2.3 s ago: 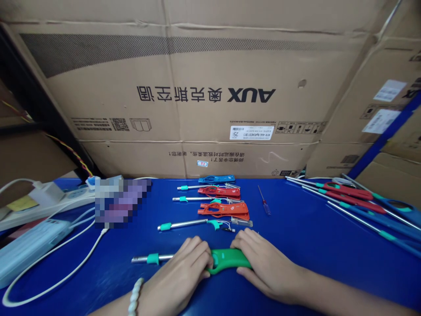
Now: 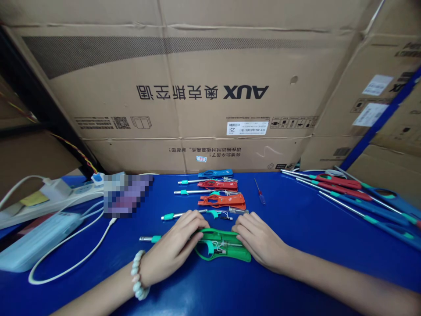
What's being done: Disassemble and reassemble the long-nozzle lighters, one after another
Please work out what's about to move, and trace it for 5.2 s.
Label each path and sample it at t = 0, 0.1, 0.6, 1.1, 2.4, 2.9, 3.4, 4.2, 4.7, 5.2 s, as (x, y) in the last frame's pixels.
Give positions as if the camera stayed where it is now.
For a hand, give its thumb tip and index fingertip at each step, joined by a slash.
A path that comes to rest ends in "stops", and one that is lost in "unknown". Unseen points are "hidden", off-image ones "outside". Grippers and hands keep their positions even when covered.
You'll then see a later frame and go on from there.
teal lighter trigger: (210, 247) (210, 247) (210, 247) (210, 247) (211, 247) (210, 247) (202, 273) (197, 275) stops
left hand: (202, 233)/(211, 234) (200, 228)/(210, 224) (197, 225)/(202, 226) (200, 228)/(204, 229) (207, 244)/(217, 238) (206, 238)/(207, 246) (199, 258)/(205, 265) (214, 248)/(213, 253) (210, 246)/(210, 251) (217, 261)/(219, 240)
right hand: (237, 234)/(233, 235) (238, 231)/(234, 234) (246, 213)/(242, 216) (257, 216)/(257, 222) (238, 248)/(236, 240) (237, 262)/(231, 248) (239, 257)/(232, 244) (238, 257)/(232, 245) (238, 256)/(233, 246) (238, 256)/(230, 242)

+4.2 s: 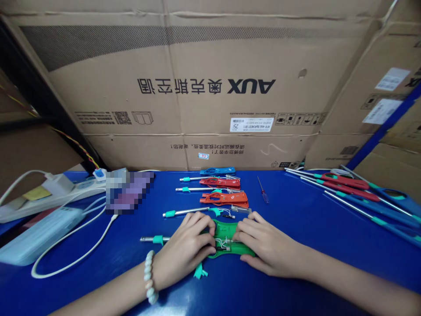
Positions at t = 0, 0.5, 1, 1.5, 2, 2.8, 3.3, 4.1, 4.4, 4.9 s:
metal nozzle with wired igniter: (164, 240) (164, 239) (162, 240) (158, 244) (160, 242) (157, 245) (156, 246) stops
left hand: (216, 246)/(215, 252) (212, 244)/(212, 250) (219, 259)/(221, 239) (218, 259)/(219, 242) (216, 257)/(219, 240) (216, 256)/(220, 238) (216, 256)/(216, 250) (219, 259)/(207, 271) (220, 261)/(208, 273) (216, 263)/(206, 275)
right hand: (240, 256)/(234, 244) (240, 255)/(235, 245) (240, 255)/(232, 241) (239, 252)/(232, 246) (240, 246)/(226, 243) (241, 245)/(238, 251) (242, 244)/(237, 247) (241, 246)/(238, 249) (241, 246)/(239, 249) (241, 247)/(238, 252)

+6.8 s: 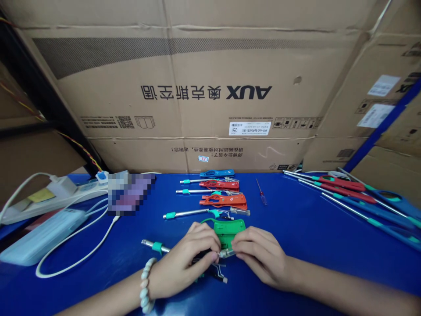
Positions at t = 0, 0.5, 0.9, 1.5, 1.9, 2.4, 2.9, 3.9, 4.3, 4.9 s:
green lighter cover half: (223, 226) (223, 226) (223, 226) (223, 226) (223, 226) (226, 225) (227, 224) (231, 242) (229, 219) (231, 222)
green lighter base half: (226, 241) (226, 241) (226, 241) (226, 241) (226, 241) (226, 241) (226, 241) (235, 252) (233, 227) (234, 230)
clear fuel tank: (228, 253) (231, 212) (235, 208) (244, 196) (244, 199) (243, 198) (243, 197) (245, 195) stops
left hand: (220, 253)/(218, 264) (228, 212)/(225, 221) (230, 210)/(228, 218) (237, 224)/(235, 228) (235, 224)/(236, 229) (221, 229)/(222, 230) (219, 230)/(222, 229) (220, 254)/(227, 247) (220, 231)/(223, 226) (221, 231)/(224, 226)
right hand: (241, 254)/(232, 253) (236, 215)/(229, 214) (240, 212)/(234, 214) (244, 198)/(240, 199) (243, 199)/(238, 199) (243, 199)/(239, 201) (243, 199)/(239, 202) (244, 197)/(241, 199) stops

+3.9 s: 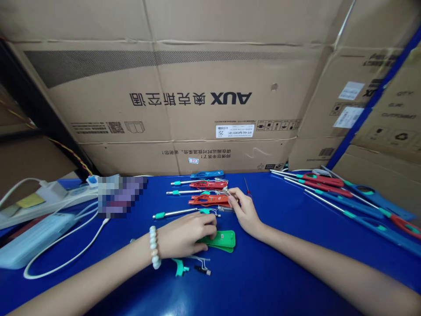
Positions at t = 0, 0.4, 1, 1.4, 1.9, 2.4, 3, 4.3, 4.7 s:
green lighter cover half: (217, 239) (216, 217) (217, 220) (221, 215) (220, 218) (221, 216) (221, 217) (211, 218) (211, 218)
green lighter base half: (221, 248) (220, 224) (221, 227) (222, 223) (222, 223) (223, 222) (223, 222) (211, 224) (211, 224)
metal nozzle with wired igniter: (134, 241) (134, 241) (134, 241) (134, 241) (134, 241) (134, 241) (134, 241) (183, 239) (184, 237)
clear fuel tank: (230, 194) (231, 193) (231, 193) (230, 193) (230, 193) (230, 193) (230, 194) (234, 191) (231, 235)
left hand: (206, 250)/(212, 242) (207, 229)/(210, 224) (208, 229)/(210, 224) (211, 223)/(213, 222) (210, 222)/(214, 221) (211, 223)/(214, 221) (214, 229)/(214, 221) (183, 235)/(182, 242) (185, 252)/(186, 246)
right hand: (229, 196)/(226, 198) (230, 195)/(227, 196) (230, 194)/(227, 196) (229, 195)/(226, 196) (229, 195)/(226, 196) (230, 195)/(227, 196) (229, 195)/(226, 196) (234, 195)/(228, 195) (234, 238)/(233, 239)

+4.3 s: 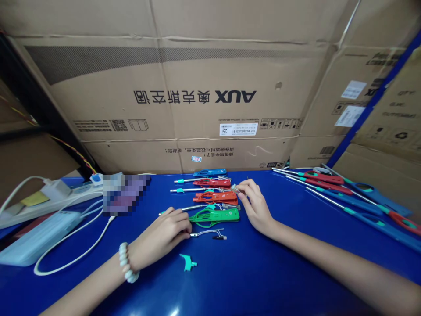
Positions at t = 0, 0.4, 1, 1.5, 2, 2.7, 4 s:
metal nozzle with wired igniter: (192, 235) (195, 233) (158, 230) stops
teal lighter trigger: (188, 262) (188, 262) (205, 246) (210, 240) stops
clear fuel tank: (237, 189) (235, 232) (233, 227) (233, 228) (232, 226) (238, 227) (238, 227)
left hand: (189, 232)/(189, 238) (193, 247)/(193, 242) (207, 247)/(206, 246) (210, 239)/(211, 236) (205, 232)/(210, 227) (165, 189)/(167, 188) (172, 179)/(171, 174)
right hand: (240, 192)/(234, 192) (241, 234)/(239, 235) (241, 227)/(240, 231) (241, 226)/(238, 229) (242, 225)/(237, 228) (262, 187)/(260, 190) (249, 170)/(251, 168)

